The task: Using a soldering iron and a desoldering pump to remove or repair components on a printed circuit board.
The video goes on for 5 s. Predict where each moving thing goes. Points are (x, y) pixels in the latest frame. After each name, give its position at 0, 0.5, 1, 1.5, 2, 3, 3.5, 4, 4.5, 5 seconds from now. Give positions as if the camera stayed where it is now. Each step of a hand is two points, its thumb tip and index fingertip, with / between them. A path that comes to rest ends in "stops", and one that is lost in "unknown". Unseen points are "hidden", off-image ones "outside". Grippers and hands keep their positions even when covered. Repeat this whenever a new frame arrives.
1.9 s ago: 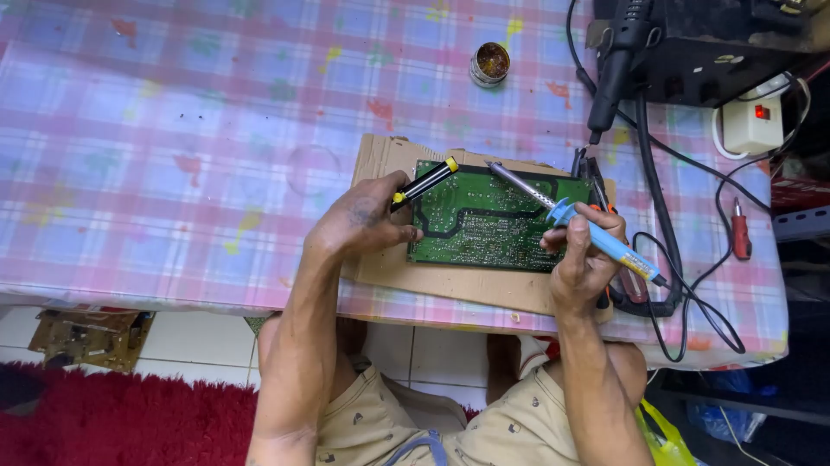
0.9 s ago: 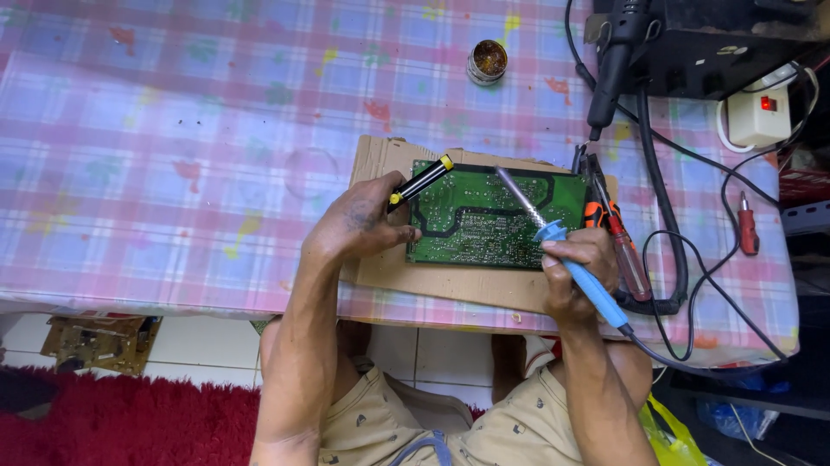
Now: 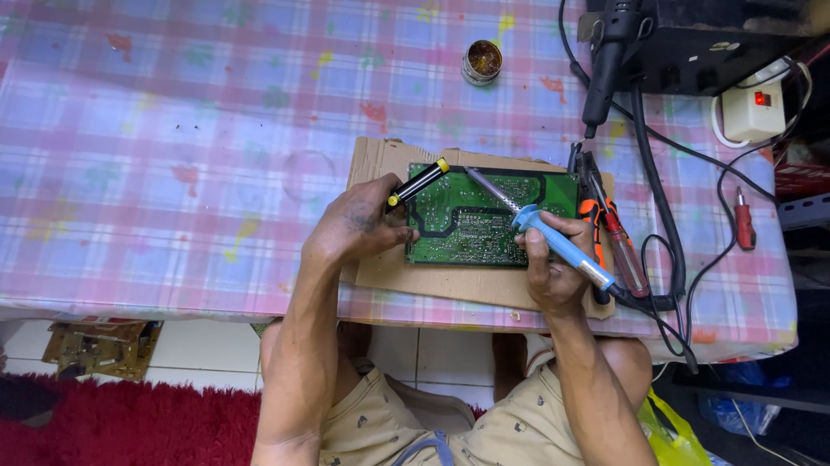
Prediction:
blue soldering iron: (539, 229) (546, 222) (537, 236) (541, 235) (555, 237) (534, 260) (531, 262) (555, 250) stops
left hand: (414, 239)/(403, 204) (414, 238)/(403, 202) (416, 236)/(405, 201) (413, 238)/(406, 202) (418, 225)/(410, 199) stops
right hand: (533, 228)/(539, 217) (541, 220)/(552, 208) (528, 237)/(524, 231) (527, 239)/(527, 241) (561, 233)/(560, 229) (530, 263)/(538, 254) (527, 263)/(531, 260) (559, 250)/(563, 247) (558, 252)/(559, 251) (554, 255)/(558, 250)

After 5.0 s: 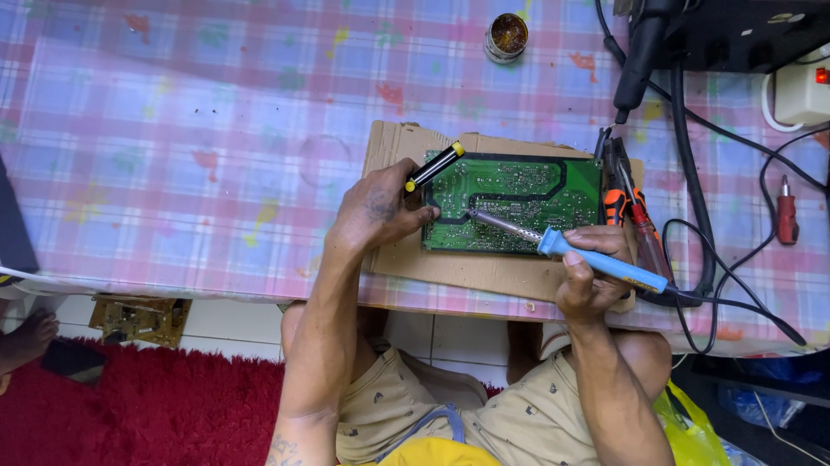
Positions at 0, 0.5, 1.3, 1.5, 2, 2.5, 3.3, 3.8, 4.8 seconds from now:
blue soldering iron: (568, 249) (558, 244) (550, 242) (550, 239) (597, 237) (569, 238) (557, 239) (573, 242) (571, 245)
black and yellow desoldering pump: (428, 172) (429, 172) (432, 171) (433, 170) (379, 157) (415, 152) (429, 167) stops
left hand: (431, 213)/(421, 184) (430, 213)/(422, 185) (434, 215)/(422, 188) (436, 215)/(422, 188) (391, 206)/(386, 176) (417, 190)/(423, 176) (435, 204)/(426, 183) stops
right hand: (571, 250)/(575, 244) (559, 242)/(562, 239) (547, 238)/(549, 239) (549, 234)/(550, 235) (603, 240)/(595, 231) (565, 231)/(567, 226) (557, 234)/(559, 231) (577, 233)/(579, 238) (572, 237)/(574, 241)

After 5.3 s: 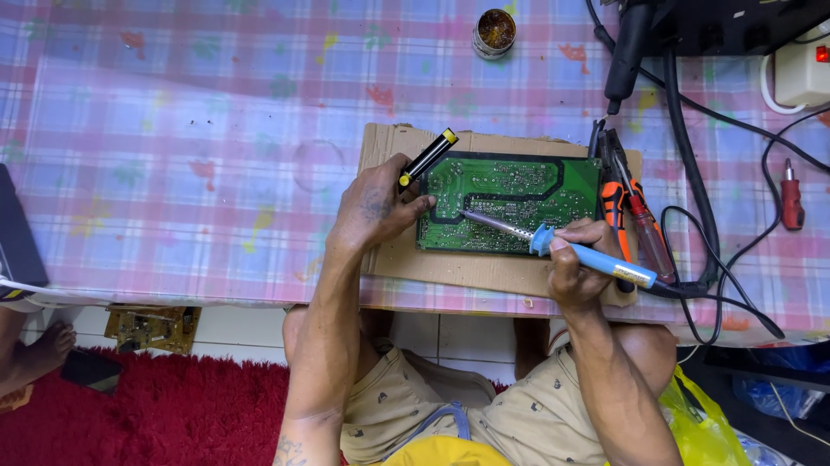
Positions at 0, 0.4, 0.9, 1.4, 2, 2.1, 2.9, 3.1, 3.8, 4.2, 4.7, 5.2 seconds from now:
blue soldering iron: (558, 246) (538, 274) (522, 291) (523, 289) (526, 283) (527, 282) (539, 270) (543, 264) stops
black and yellow desoldering pump: (421, 163) (421, 163) (420, 164) (420, 164) (420, 164) (419, 164) (419, 164) (420, 165) (391, 167) (402, 197) (412, 164) (429, 170)
left hand: (428, 203)/(415, 180) (428, 202)/(415, 180) (429, 203)/(415, 180) (428, 203)/(416, 181) (428, 203)/(414, 182) (427, 203)/(414, 181) (427, 203)/(415, 180) (427, 201)/(415, 179) (388, 163)/(423, 168) (351, 225)/(416, 218) (405, 157)/(430, 148) (416, 166)/(445, 149)
right hand: (559, 234)/(563, 243) (532, 273)/(537, 276) (512, 300)/(514, 295) (509, 296)/(513, 297) (509, 284)/(518, 287) (507, 285)/(519, 287) (522, 276)/(526, 274) (527, 269)/(541, 259) (528, 270)/(538, 263) stops

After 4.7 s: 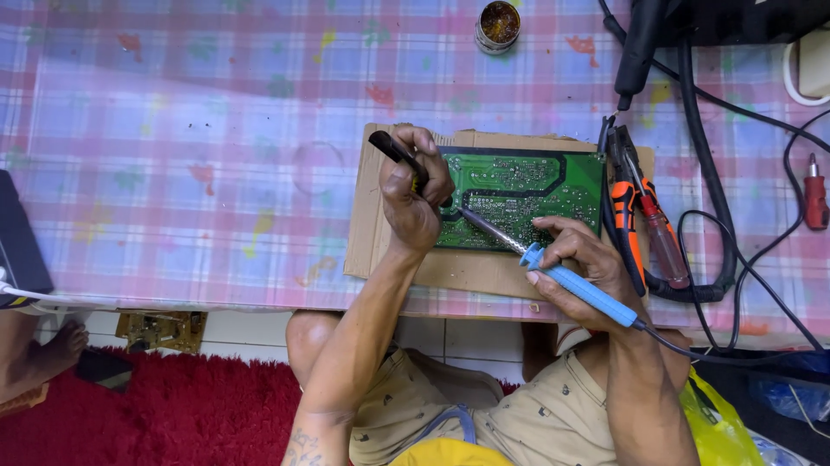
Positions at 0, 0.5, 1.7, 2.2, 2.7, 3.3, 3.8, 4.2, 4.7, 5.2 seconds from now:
blue soldering iron: (546, 267) (545, 268) (544, 250) (544, 251) (541, 253) (543, 251) (545, 247) (545, 243) (535, 246) (546, 230)
black and yellow desoldering pump: (411, 168) (429, 174) (354, 174) (381, 176) (382, 173) (385, 171) (388, 172) (394, 169) (390, 164) (401, 167)
left hand: (404, 161)/(430, 151) (416, 170)/(446, 151) (291, 199)/(375, 183) (329, 175)/(399, 190) (331, 171)/(402, 189) (342, 166)/(406, 190) (346, 165)/(408, 188) (356, 160)/(412, 187) (358, 161)/(412, 185) (357, 164)/(420, 191)
right hand: (532, 274)/(544, 269) (531, 277)/(543, 271) (531, 254)/(540, 249) (530, 254)/(541, 251) (527, 255)/(535, 253) (528, 254)/(536, 253) (535, 247)/(542, 246) (533, 240)/(542, 238) (519, 241)/(530, 243) (538, 223)/(547, 224)

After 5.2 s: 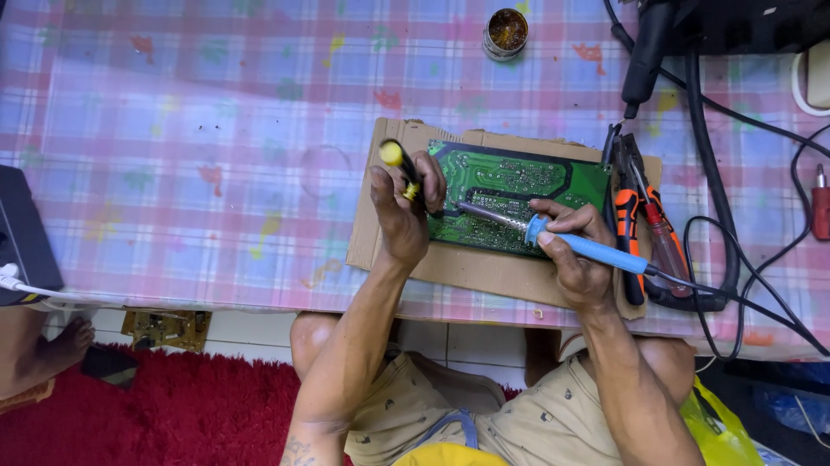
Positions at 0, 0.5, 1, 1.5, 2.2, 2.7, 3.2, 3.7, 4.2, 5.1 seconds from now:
blue soldering iron: (551, 237) (553, 237) (553, 236) (553, 235) (552, 236) (566, 237) (570, 239) (571, 237) (560, 240) (554, 240)
black and yellow desoldering pump: (409, 173) (392, 190) (390, 175) (396, 178) (406, 173) (411, 193) (386, 147) (372, 184) (376, 176) (386, 180)
left hand: (366, 170)/(427, 197) (354, 199)/(409, 209) (383, 172)/(411, 189) (386, 174)/(414, 189) (398, 172)/(426, 186) (371, 197)/(434, 200) (371, 152)/(400, 136) (326, 192)/(391, 201) (367, 176)/(393, 168) (373, 178)/(406, 177)
right hand: (543, 230)/(553, 231) (542, 233)/(553, 234) (543, 230)/(553, 232) (543, 227)/(553, 229) (541, 229)/(552, 231) (558, 230)/(567, 231) (563, 233)/(571, 233) (565, 229)/(573, 232) (555, 235)/(562, 236) (546, 235)/(555, 236)

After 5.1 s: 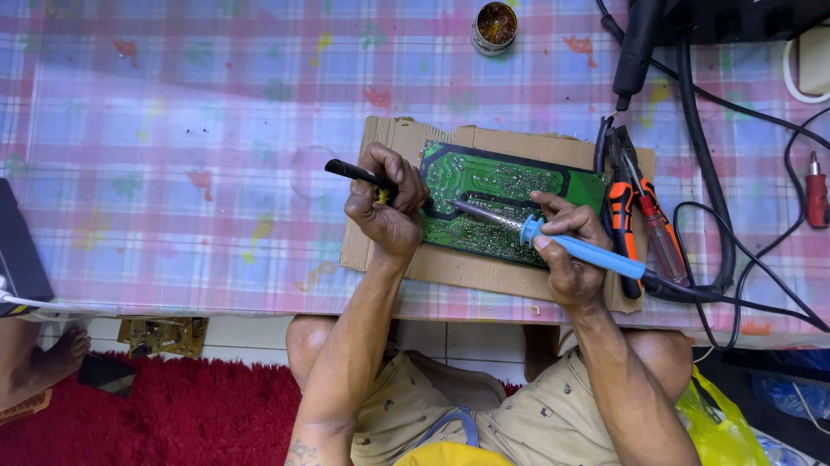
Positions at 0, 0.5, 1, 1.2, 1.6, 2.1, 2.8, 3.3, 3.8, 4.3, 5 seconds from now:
black and yellow desoldering pump: (375, 183) (374, 180) (376, 180) (373, 180) (376, 183) (380, 182) (382, 179) (404, 176) (365, 200) (361, 181) (367, 190)
left hand: (362, 181)/(395, 178) (361, 179)/(395, 177) (361, 176)/(397, 174) (361, 180)/(394, 176) (356, 177)/(397, 176) (359, 176)/(399, 175) (365, 175)/(403, 167) (392, 173)/(427, 165) (303, 241)/(388, 200) (306, 198)/(383, 193) (310, 222)/(389, 199)

